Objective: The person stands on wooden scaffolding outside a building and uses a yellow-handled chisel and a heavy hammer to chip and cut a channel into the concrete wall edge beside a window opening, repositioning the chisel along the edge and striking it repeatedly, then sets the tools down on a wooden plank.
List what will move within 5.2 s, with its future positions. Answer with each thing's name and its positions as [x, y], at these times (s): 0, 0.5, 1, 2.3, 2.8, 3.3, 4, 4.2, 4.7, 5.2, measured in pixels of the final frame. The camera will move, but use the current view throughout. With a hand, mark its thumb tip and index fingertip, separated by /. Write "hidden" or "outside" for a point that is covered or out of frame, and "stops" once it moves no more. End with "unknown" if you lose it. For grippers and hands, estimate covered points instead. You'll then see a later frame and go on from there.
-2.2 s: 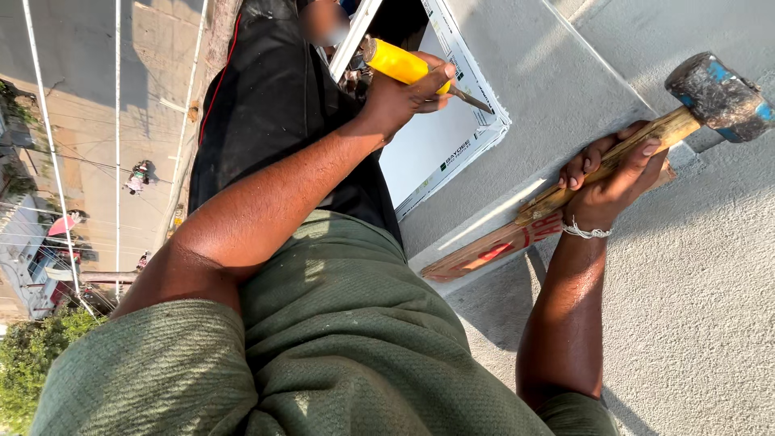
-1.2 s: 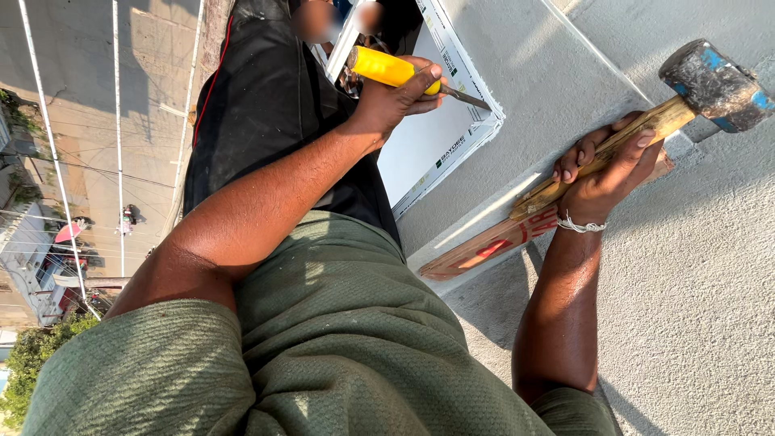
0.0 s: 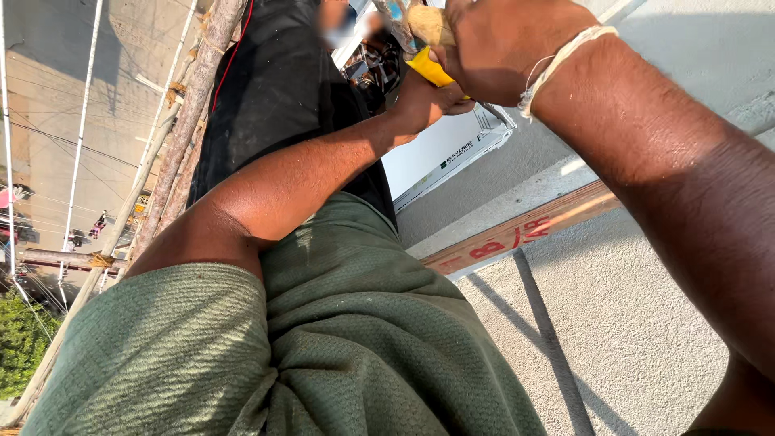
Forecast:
yellow-handled chisel: [434, 70] [428, 41] [436, 66] [410, 60] [429, 65] [411, 69] [427, 60] [432, 71] [420, 69] hidden
heavy hammer with wooden handle: [421, 22] [463, 23] [517, 25] [409, 28] [412, 30] [414, 31] [500, 37] [528, 38] [448, 36] [383, 35]
left hand: [471, 83]/[463, 65] [460, 49]/[461, 49] [466, 70]/[464, 70] [450, 70]/[449, 62] [456, 71]/[456, 68] [458, 84]/[454, 75] [456, 61]/[456, 63] [461, 74]/[462, 78] [458, 81]/[456, 62] [452, 79]/[455, 69]

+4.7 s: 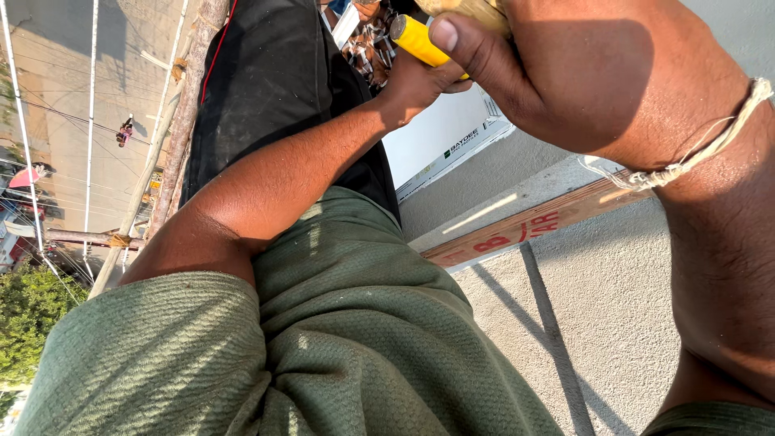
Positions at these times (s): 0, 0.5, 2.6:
yellow-handled chisel: [426, 46] hidden [438, 12]
heavy hammer with wooden handle: [470, 10] [392, 7] [666, 104]
left hand: [468, 61]/[465, 39] [461, 58]/[464, 47] outside/[443, 2]
right hand: [444, 43]/[474, 24] [399, 53]/[429, 21] [661, 36]/[651, 60]

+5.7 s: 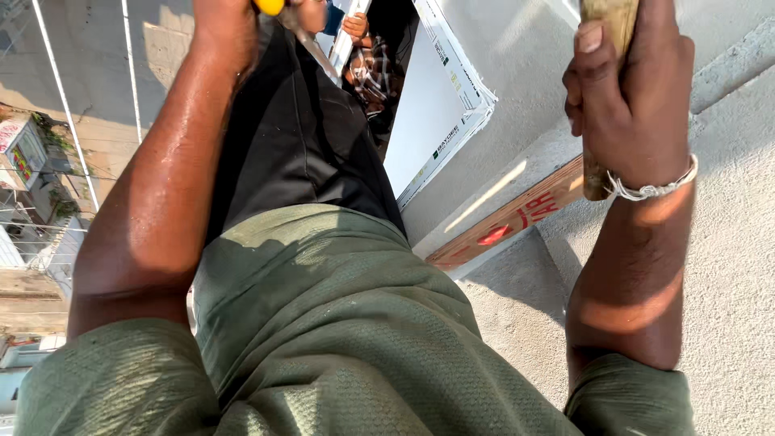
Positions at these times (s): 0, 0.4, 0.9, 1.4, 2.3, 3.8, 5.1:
yellow-handled chisel: [281, 12] [354, 47] [404, 30] [395, 34] [395, 39] [404, 28] [407, 40]
heavy hammer with wooden handle: [608, 36] [581, 202] [563, 209] [563, 213] [613, 84] outside outside
left hand: outside [383, 72]/[357, 55] [437, 40]/[425, 31] [428, 38]/[424, 33] [431, 40]/[434, 47] [440, 36]/[437, 24] [440, 32]/[442, 42]
right hand: [581, 34]/[594, 41] [560, 203]/[564, 191] [549, 217]/[546, 200] [551, 218]/[544, 203] [614, 113]/[582, 103] outside [507, 2]/[532, 22]

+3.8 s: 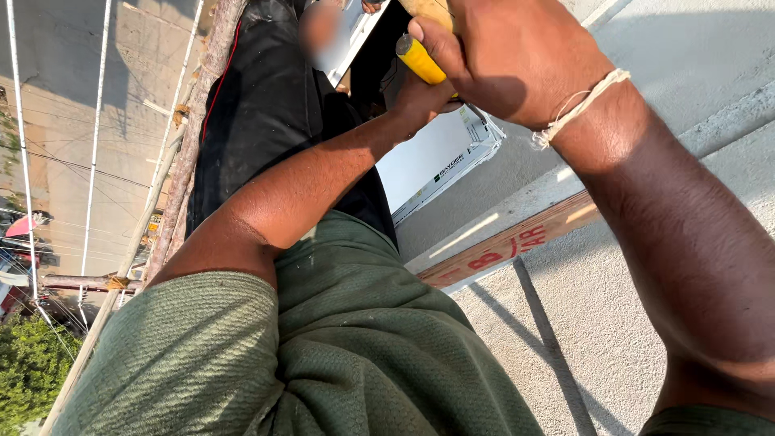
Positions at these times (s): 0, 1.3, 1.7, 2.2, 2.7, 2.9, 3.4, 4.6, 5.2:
yellow-handled chisel: [429, 68] [431, 79] [430, 78] [432, 77] [414, 72] [413, 71] [430, 72] [340, 18] [490, 227]
heavy hammer with wooden handle: [430, 12] [560, 61] [560, 55] [537, 49] [415, 43] [425, 33] hidden [618, 198] [498, 270]
left hand: [460, 80]/[458, 69] [462, 77]/[461, 86] [460, 77]/[459, 86] [463, 75]/[463, 85] [453, 79]/[456, 65] [464, 82]/[460, 72] [461, 79]/[461, 84] [384, 37]/[362, 52] [514, 260]/[552, 247]
right hand: [418, 33]/[441, 2] [548, 72]/[560, 90] [544, 64]/[558, 84] [516, 67]/[543, 72] [415, 63]/[449, 27] [411, 59]/[441, 36] [458, 37]/[472, 35] [585, 199]/[600, 188] [486, 264]/[495, 254]

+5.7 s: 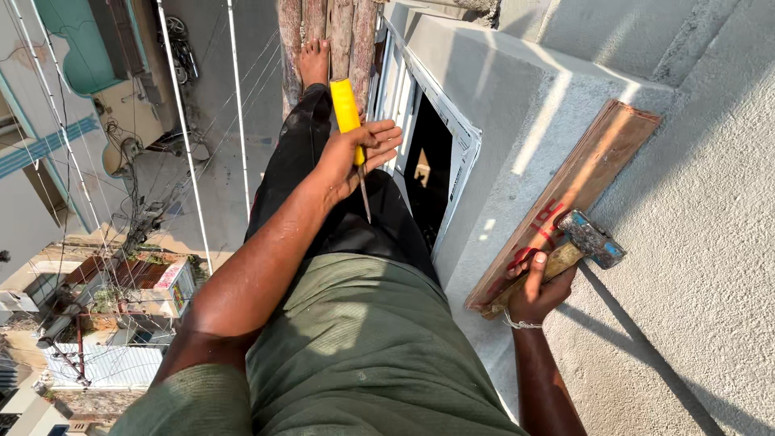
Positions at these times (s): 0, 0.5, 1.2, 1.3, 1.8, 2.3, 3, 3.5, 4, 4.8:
yellow-handled chisel: [354, 139] [453, 109] [459, 138] [456, 143] [455, 142] [413, 86] [420, 119] [485, 161] [504, 168] [520, 165]
heavy hammer with wooden handle: [561, 258] [566, 257] [564, 267] [563, 272] [563, 279] [564, 271] [575, 257] [573, 254] [585, 273] [581, 261]
left hand: [376, 140]/[397, 123] [472, 119]/[459, 119] [478, 150]/[479, 128] [475, 146]/[480, 130] [464, 140]/[470, 132] [437, 84]/[431, 90] [447, 136]/[441, 118] [484, 163]/[491, 150] [500, 170]/[501, 145] [516, 166]/[524, 140]
right hand: [541, 252]/[556, 241] [542, 253]/[555, 245] [541, 261]/[558, 253] [540, 265]/[556, 259] [541, 270]/[562, 262] [541, 263]/[560, 255] [550, 253]/[566, 245] [550, 250]/[559, 246] [566, 282]/[578, 260] [543, 256]/[562, 251]

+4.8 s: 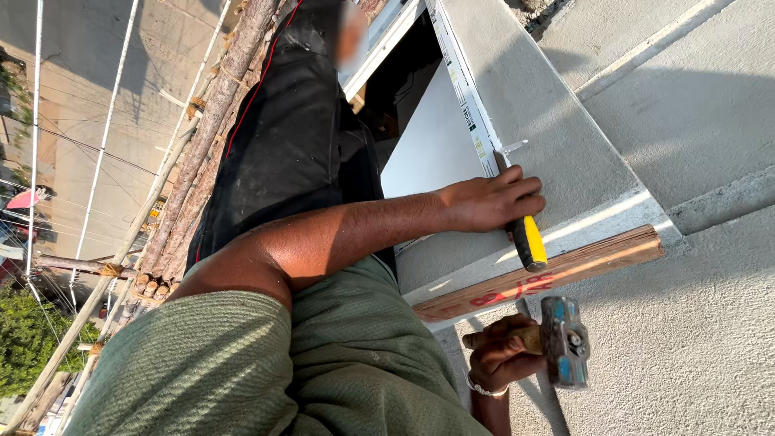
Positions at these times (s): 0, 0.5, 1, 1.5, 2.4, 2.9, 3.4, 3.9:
yellow-handled chisel: [521, 225] [509, 222] [490, 227] [486, 218] [483, 224] [490, 224] [491, 222] [484, 215]
heavy hammer with wooden handle: [539, 340] [529, 326] [524, 341] [479, 294] [486, 333] [491, 336] [473, 360] [475, 308]
left hand: [515, 223]/[537, 207] [502, 219]/[522, 208] [491, 228]/[508, 214] [473, 208]/[484, 198] [485, 225]/[495, 215] [490, 227]/[503, 216] [492, 226]/[505, 213] [487, 219]/[496, 207]
right hand: [514, 325]/[523, 319] [508, 327]/[526, 313] [499, 342]/[502, 322] [454, 309]/[460, 305] [460, 335]/[457, 323] [467, 339]/[459, 324] [451, 326]/[451, 312] [458, 318]/[457, 310]

